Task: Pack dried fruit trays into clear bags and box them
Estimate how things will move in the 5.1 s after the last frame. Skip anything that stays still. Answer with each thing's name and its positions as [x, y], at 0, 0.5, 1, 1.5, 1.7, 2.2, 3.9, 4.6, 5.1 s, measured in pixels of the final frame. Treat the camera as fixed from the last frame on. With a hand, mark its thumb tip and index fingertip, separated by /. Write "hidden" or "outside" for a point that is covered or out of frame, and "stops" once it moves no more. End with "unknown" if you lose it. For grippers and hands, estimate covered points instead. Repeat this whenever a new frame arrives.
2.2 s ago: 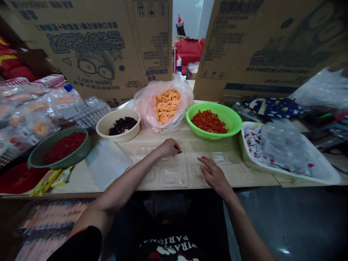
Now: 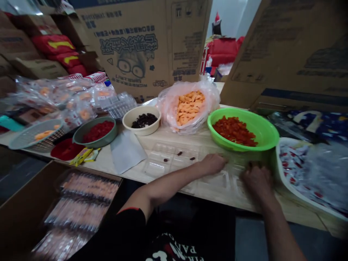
dark dried fruit piece: hidden [223, 150] [220, 158] stops
left hand: [223, 165]/[226, 166] [220, 152]/[223, 153] [173, 150]/[173, 150] [162, 158]/[164, 158] [165, 158]/[168, 157] [160, 152]/[164, 151] [152, 143]/[155, 142] [148, 150]/[151, 149] [159, 150]/[161, 150]
right hand: [249, 169]/[249, 166] [250, 169]/[249, 164] [225, 160]/[220, 153] [181, 155]/[179, 152] [175, 152]/[175, 150] [202, 145]/[197, 143] unknown

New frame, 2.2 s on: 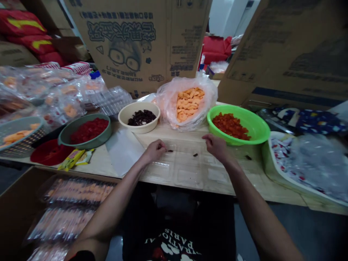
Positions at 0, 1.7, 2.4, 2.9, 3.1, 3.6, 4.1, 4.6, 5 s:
left hand: [164, 150]/[167, 149] [156, 142]/[158, 140] [150, 148]/[153, 147] [162, 147]/[163, 148] [156, 145]/[158, 146] [153, 147]/[157, 146] [157, 149]/[160, 149] [158, 151]/[162, 150] [156, 159]/[156, 159]

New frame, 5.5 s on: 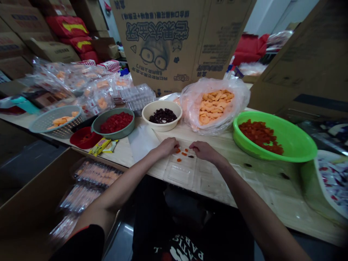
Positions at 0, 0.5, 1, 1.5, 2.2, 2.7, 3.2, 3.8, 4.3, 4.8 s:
handful of orange-red dried fruit: [182, 152] [184, 155] [189, 154] [194, 153] [185, 148] [180, 152] [182, 152] hidden hidden [179, 151]
left hand: [177, 148]/[178, 149] [185, 149]/[187, 150] [189, 153]/[191, 155] [190, 155]/[191, 155] [188, 142]/[188, 141] [177, 148]/[178, 146] [183, 146]/[184, 145] [198, 150]/[201, 151] [201, 155]/[204, 156] [203, 159]/[205, 160]
right hand: [196, 148]/[190, 148] [211, 148]/[204, 145] [210, 151]/[202, 148] [214, 154]/[209, 154] [203, 149]/[200, 146] [208, 144]/[206, 144] [206, 154]/[202, 152] [213, 158]/[205, 154] [212, 154]/[208, 151] unknown

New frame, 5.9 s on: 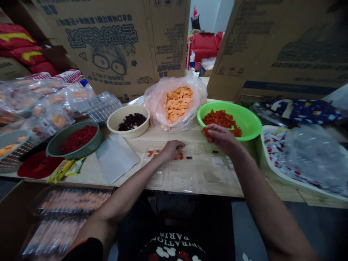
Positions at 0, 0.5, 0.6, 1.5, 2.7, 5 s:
handful of orange-red dried fruit: [207, 134] [189, 151] [192, 150] [209, 147] [215, 147] [194, 148]
left hand: [179, 150]/[185, 147] [181, 151]/[182, 150] [182, 148]/[184, 148] [197, 143]/[198, 144] [200, 147]/[202, 148] [136, 130]/[140, 128]
right hand: [207, 132]/[206, 130] [194, 152]/[189, 151] [195, 149]/[191, 148] [209, 147]/[205, 147] [214, 150]/[210, 149] unknown

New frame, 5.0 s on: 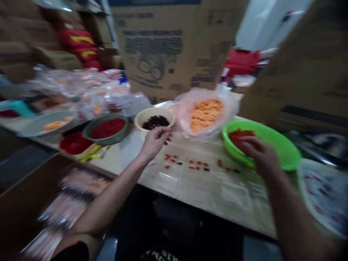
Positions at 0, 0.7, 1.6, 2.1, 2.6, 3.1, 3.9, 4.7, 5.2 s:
handful of orange-red dried fruit: [223, 165] [232, 168] [233, 168] [232, 168] stops
left hand: [168, 133]/[170, 131] [231, 167]/[234, 168] [225, 160]/[229, 163] [236, 167]/[236, 172] [238, 166]/[243, 168] [255, 179]/[255, 182] [253, 175]/[251, 176] [255, 177]/[254, 180] [250, 151]/[251, 149]

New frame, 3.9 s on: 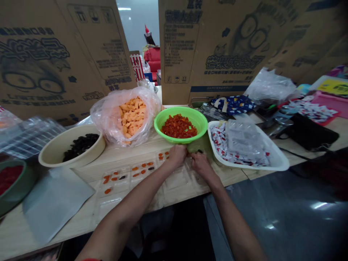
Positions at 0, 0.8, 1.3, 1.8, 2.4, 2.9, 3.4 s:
left hand: [184, 150]/[185, 151] [184, 151]/[186, 153] [175, 133]/[177, 130] unknown
right hand: [194, 159]/[189, 157] [194, 161]/[187, 159] [197, 151]/[192, 149] [200, 166]/[193, 161] [204, 168]/[199, 158] [201, 164]/[195, 158] [208, 164]/[203, 155]

